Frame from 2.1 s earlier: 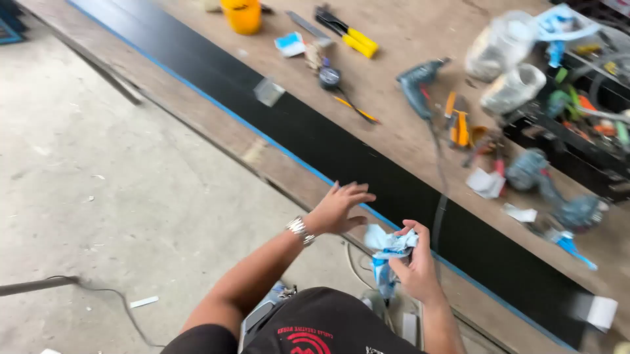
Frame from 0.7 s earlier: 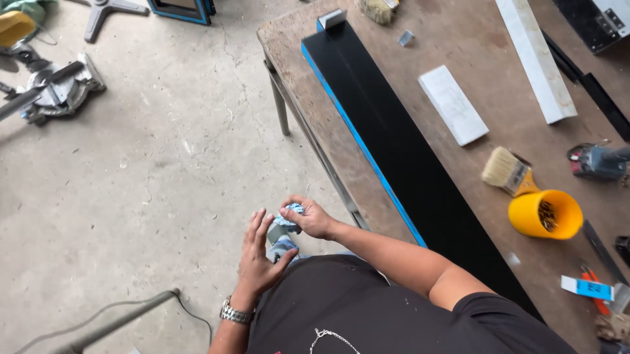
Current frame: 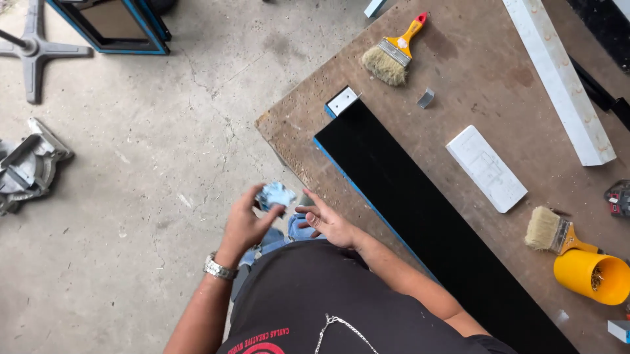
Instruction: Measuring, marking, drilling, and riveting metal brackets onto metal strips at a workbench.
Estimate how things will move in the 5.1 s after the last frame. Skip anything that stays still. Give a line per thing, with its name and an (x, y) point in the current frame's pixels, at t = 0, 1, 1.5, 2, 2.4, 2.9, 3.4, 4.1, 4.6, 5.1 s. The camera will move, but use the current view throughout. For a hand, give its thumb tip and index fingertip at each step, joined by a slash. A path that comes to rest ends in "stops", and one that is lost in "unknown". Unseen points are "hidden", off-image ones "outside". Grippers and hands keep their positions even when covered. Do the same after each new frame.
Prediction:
crumpled blue plastic film: (277, 196) (458, 128) (458, 128) (458, 128) (458, 128) (458, 128) (458, 128) (458, 128) hidden hidden
left hand: (287, 207)/(268, 186) (351, 67)/(363, 43) (328, 122)/(344, 103) (335, 120)/(342, 105) (335, 121)/(339, 107) (335, 121)/(340, 106) (330, 120)/(342, 101) (457, 288)/(478, 282) outside outside
right hand: (306, 213)/(305, 188) (347, 239)/(350, 239) (374, 151)/(389, 140) (374, 152)/(387, 140) (374, 153)/(387, 140) (375, 153)/(387, 140) (374, 153)/(389, 138) outside outside outside

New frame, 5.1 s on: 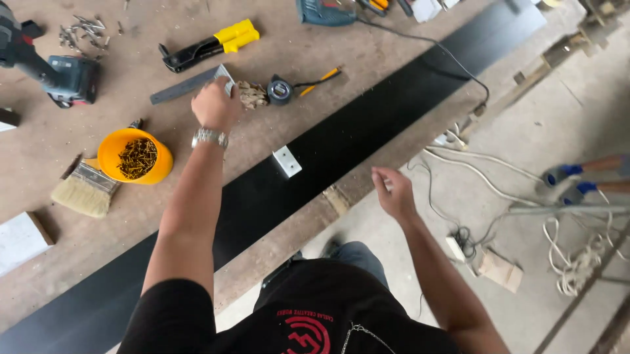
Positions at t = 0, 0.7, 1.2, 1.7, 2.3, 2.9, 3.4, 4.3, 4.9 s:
metal try square: (193, 86) (214, 82) (272, 194) (279, 190) stops
yellow pencil: (321, 82) (313, 85) (311, 85) (283, 125) (284, 126) (336, 155) (322, 193) (328, 179) (318, 151)
left hand: (236, 87)/(230, 85) (220, 104)/(181, 57) (308, 226)/(286, 204) (307, 233)/(298, 207) (305, 229)/(289, 191) (304, 228)/(290, 190) (305, 230)/(290, 190) (305, 229)/(290, 192) (300, 232)/(295, 205)
right hand: (372, 175)/(372, 170) (326, 76)/(325, 76) (336, 108)/(327, 109) (296, 152)/(296, 135) (298, 152)/(297, 136) (357, 161)/(354, 162) (326, 200)/(315, 187) (335, 181)/(321, 179) (313, 166)/(311, 152)

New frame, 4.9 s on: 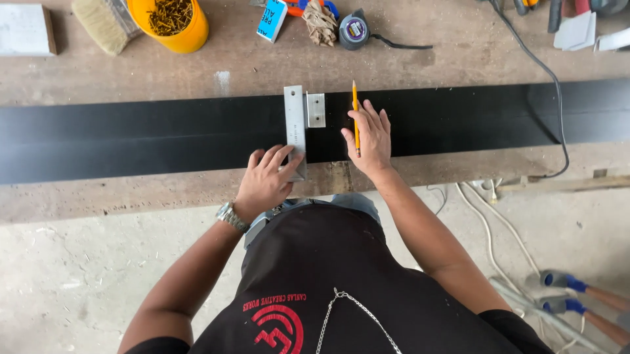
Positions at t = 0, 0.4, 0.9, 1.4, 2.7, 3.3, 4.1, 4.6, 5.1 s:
metal try square: (294, 132) (249, 157) (341, 135) (336, 125) (336, 130) (336, 130) (335, 129) (337, 140) (335, 139)
yellow pencil: (356, 118) (354, 118) (355, 117) (357, 117) (357, 115) (357, 116) (357, 115) (338, 111) (333, 92)
left hand: (290, 184)/(301, 157) (251, 197)/(237, 189) (335, 176)/(347, 170) (334, 181)/(338, 153) (330, 181)/(334, 153) stops
right hand: (342, 130)/(349, 115) (341, 130)/(346, 116) (344, 129)/(349, 114) (337, 131)/(350, 114) (333, 131)/(350, 112) (333, 131)/(349, 112) (333, 132)/(350, 111) (330, 114)/(328, 123) (325, 93)/(331, 102)

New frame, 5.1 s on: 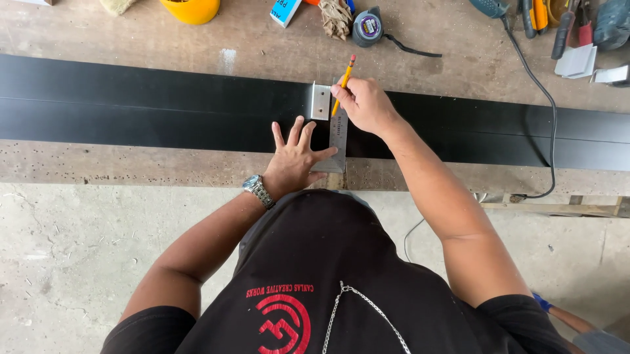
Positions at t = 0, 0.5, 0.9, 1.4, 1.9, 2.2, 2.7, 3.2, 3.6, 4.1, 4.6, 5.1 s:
metal try square: (338, 135) (337, 134) (339, 127) (338, 129) (336, 129) (337, 129) (338, 131) (337, 132) (337, 143) (336, 143) (348, 126) (280, 39)
yellow pencil: (343, 87) (337, 90) (363, 72) (353, 101) (352, 103) (354, 102) (350, 98) (344, 100) (330, 111) (327, 102) (429, 92) (446, 110)
left hand: (323, 177)/(334, 151) (324, 176)/(334, 151) (327, 176)/(336, 148) (325, 177)/(335, 150) (324, 178)/(334, 150) (325, 178)/(334, 150) (323, 177)/(333, 150) (323, 177)/(334, 151) (324, 176)/(333, 151) (322, 176)/(333, 150) (334, 175)/(341, 156) (249, 76)/(265, 73)
right hand: (335, 86)/(338, 96) (327, 91)/(335, 103) (352, 71)/(349, 73) (336, 115)/(348, 98) (333, 116)/(346, 98) (335, 116)/(348, 97) (337, 97)/(340, 107) (332, 100)/(335, 107) (322, 113)/(327, 125) (320, 109)/(326, 117) (427, 91)/(424, 82) (449, 113)/(453, 110)

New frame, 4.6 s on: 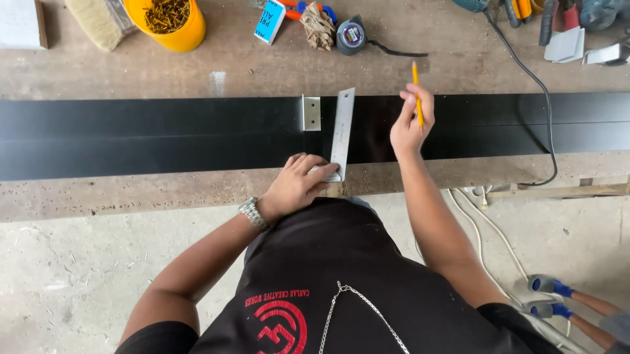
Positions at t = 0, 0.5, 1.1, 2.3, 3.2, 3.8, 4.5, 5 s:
metal try square: (342, 136) (267, 58) (262, 75) stops
yellow pencil: (417, 94) (436, 109) (408, 59) stops
small aluminium angle bracket: hidden hidden (559, 42) (327, 210) (314, 205) (297, 201) (296, 200) (294, 197)
teal corded drill: (471, 5) (471, 5) (471, 5) outside (490, 176) (336, 234) (322, 233) (313, 221)
left hand: (331, 185)/(337, 166) (240, 97)/(255, 93) (355, 112)/(364, 105) (305, 199)/(303, 207) (323, 212)/(314, 197) (311, 205)/(285, 179) (310, 203)/(287, 173) (310, 204)/(286, 173)
right hand: (414, 95)/(411, 86) (440, 112)/(443, 109) (553, 50)/(573, 42) outside (527, 190)/(496, 159) (359, 247)/(358, 204) (339, 257)/(346, 210) (323, 250)/(337, 203)

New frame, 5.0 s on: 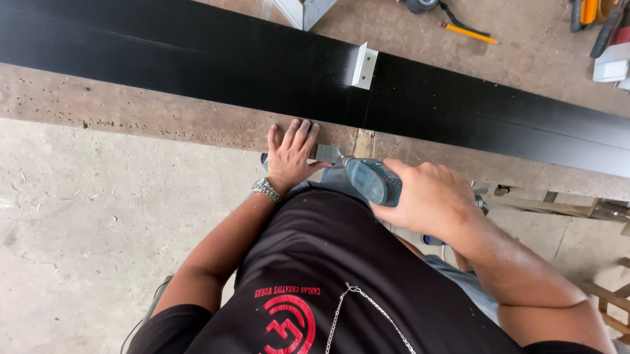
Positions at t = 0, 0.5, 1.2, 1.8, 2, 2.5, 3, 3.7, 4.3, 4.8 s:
teal corded drill: (373, 181) (370, 186) (373, 187) (381, 187) (390, 183) (369, 185) (366, 183) (367, 185) (362, 186) (356, 190)
right hand: (369, 214)/(386, 167) (368, 215)/(382, 171) (381, 216)/(381, 170) (391, 213)/(388, 174) (400, 213)/(399, 167) (373, 210)/(376, 168) (374, 206)/(375, 166) (374, 205)/(378, 168) (364, 209)/(370, 169) (355, 217)/(369, 171)

